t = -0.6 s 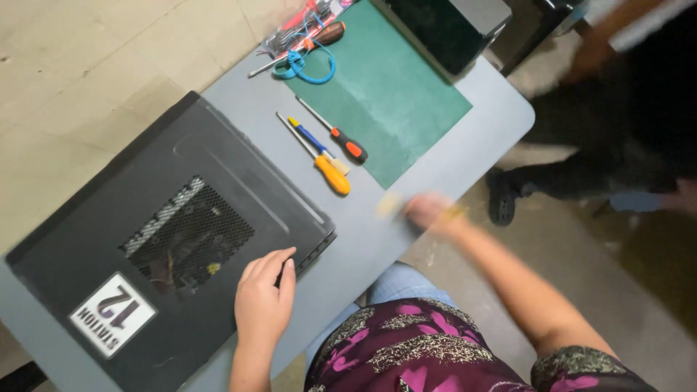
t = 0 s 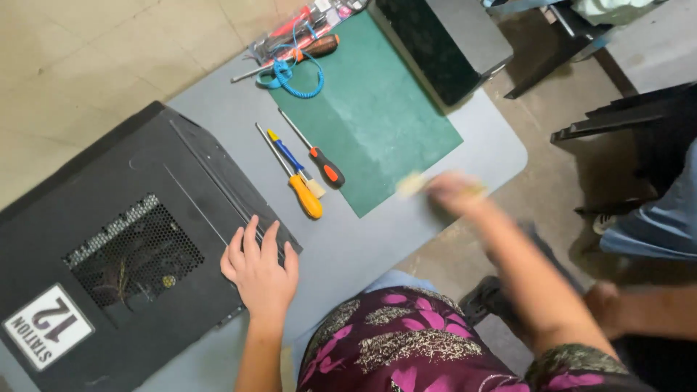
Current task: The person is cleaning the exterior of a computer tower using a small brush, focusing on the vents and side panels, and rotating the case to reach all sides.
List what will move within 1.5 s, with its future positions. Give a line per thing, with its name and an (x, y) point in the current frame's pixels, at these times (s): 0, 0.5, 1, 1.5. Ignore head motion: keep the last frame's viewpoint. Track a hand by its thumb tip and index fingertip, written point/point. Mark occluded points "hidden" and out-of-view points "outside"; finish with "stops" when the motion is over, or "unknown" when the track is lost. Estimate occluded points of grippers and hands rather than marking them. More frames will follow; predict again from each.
small yellow-handled brush: (438, 187) (394, 220) (383, 183) (392, 96)
right hand: (438, 190)/(432, 187) (392, 222)/(385, 221) (383, 192)/(383, 189) (385, 100)/(384, 95)

